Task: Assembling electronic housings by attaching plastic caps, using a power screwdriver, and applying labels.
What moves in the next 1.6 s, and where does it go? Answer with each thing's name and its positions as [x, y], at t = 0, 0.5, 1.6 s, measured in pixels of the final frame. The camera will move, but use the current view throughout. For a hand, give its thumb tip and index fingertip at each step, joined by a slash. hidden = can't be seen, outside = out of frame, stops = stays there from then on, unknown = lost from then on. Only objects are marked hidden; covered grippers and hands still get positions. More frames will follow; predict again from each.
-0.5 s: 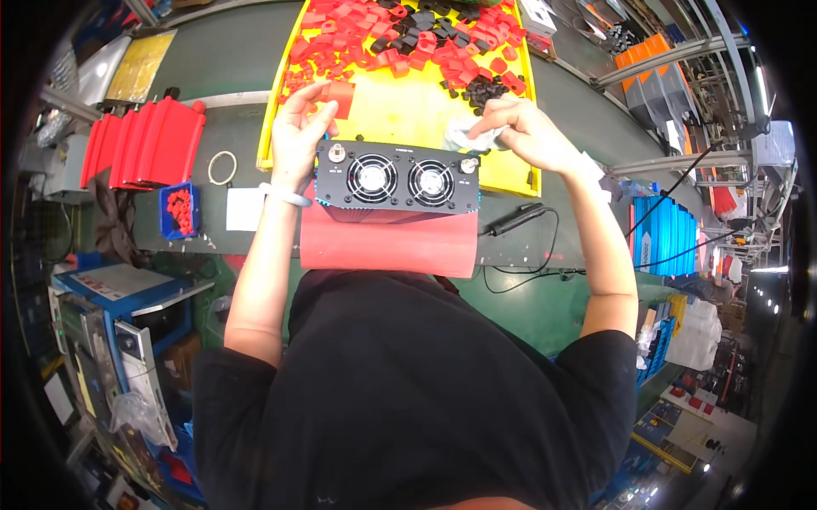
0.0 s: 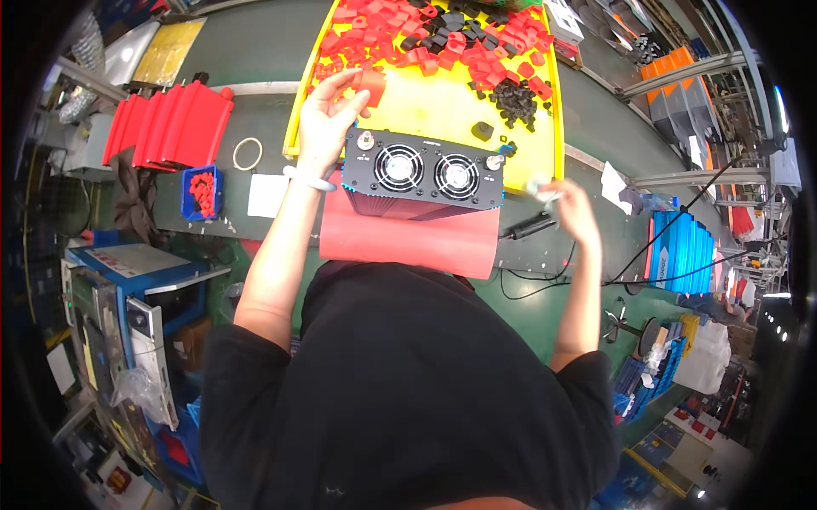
red plastic terminal cap: [369, 87] [347, 92] [349, 130]
pale blue wiping cloth: [543, 191] [488, 228] [488, 228]
black plastic terminal cap: [483, 130] [483, 130] [532, 139]
left hand: [367, 96]/[357, 74] [349, 103]/[337, 76] [346, 149]/[353, 110]
right hand: [557, 199]/[541, 190] [501, 190]/[500, 186] [532, 154]/[545, 131]

